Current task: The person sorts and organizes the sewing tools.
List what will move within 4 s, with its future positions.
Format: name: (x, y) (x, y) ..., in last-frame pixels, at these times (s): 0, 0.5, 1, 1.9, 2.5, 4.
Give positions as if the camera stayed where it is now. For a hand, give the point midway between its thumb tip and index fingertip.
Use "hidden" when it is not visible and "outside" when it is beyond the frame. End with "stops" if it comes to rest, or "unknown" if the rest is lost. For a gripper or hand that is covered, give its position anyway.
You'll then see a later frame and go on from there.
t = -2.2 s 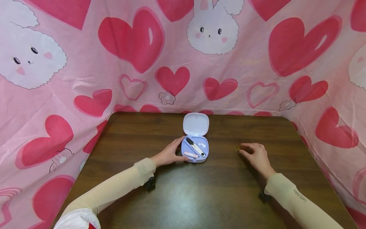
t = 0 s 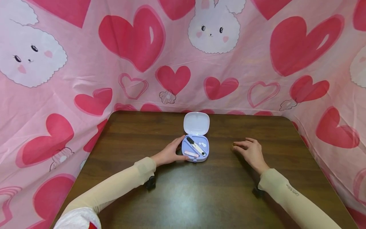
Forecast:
small gold thimble ring: (233, 146) (227, 144) (220, 143) (209, 144) (200, 144) (186, 148)
right hand: (236, 147) (229, 145) (221, 145) (209, 145) (201, 146) (186, 149)

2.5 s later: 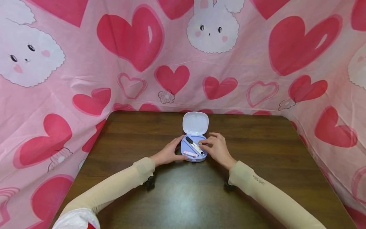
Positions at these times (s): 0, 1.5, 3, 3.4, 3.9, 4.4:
small gold thimble ring: (199, 144) (185, 147) stops
right hand: (200, 146) (185, 149) (186, 148) (192, 144) (201, 138) (208, 126)

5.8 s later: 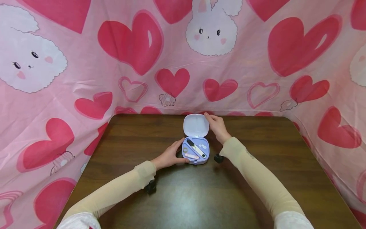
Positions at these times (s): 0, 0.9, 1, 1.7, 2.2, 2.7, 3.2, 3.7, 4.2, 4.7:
pale lavender hinged sewing box lid: (196, 125) (197, 126) (197, 127) (196, 129) (196, 131) (195, 134) (196, 139) (196, 142) (196, 145) (196, 147)
right hand: (204, 115) (204, 117) (204, 118) (203, 123) (203, 128) (202, 135) (203, 142) (202, 146) (201, 149) (201, 153)

